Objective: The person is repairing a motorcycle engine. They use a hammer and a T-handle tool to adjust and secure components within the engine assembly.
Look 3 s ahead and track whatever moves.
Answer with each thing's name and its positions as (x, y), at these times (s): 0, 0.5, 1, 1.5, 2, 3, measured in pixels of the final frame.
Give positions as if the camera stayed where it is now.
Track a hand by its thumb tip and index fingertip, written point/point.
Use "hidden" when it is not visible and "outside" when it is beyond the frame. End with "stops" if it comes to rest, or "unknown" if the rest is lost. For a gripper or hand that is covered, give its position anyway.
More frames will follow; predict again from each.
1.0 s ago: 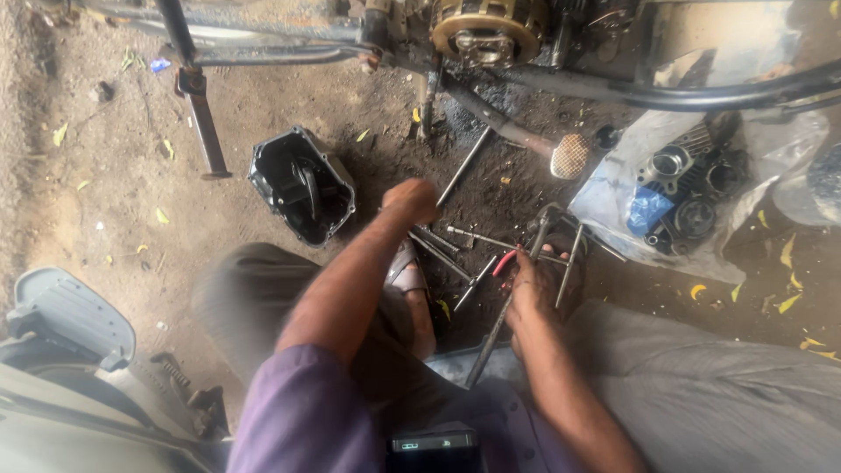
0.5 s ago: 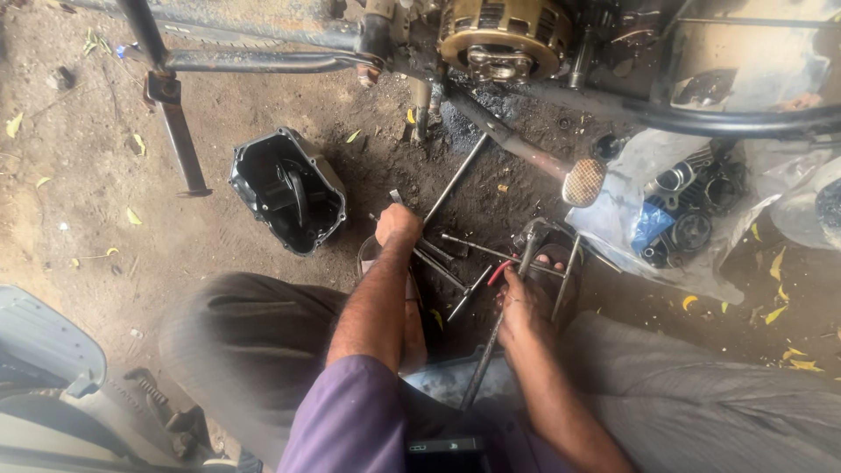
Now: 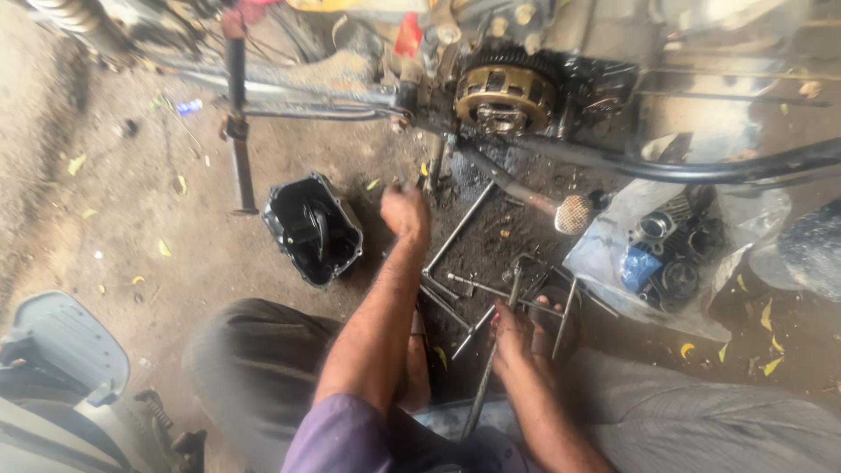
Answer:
long-handled metal hammer: (497, 344) (497, 343) (506, 348) (509, 347) (534, 331) (520, 341)
short steel chisel rod: (398, 191) (378, 141) (449, 116) (443, 115) (448, 114) (434, 122)
left hand: (409, 183)/(404, 187) (390, 140)/(398, 142) (434, 115)/(433, 114) (468, 111)/(461, 104) (464, 109)/(461, 102) (456, 112)/(454, 110)
right hand: (499, 304)/(501, 313) (504, 299)/(502, 305) (510, 301)/(504, 309) (518, 302)/(518, 302) (542, 301)/(544, 300) (530, 299)/(529, 301)

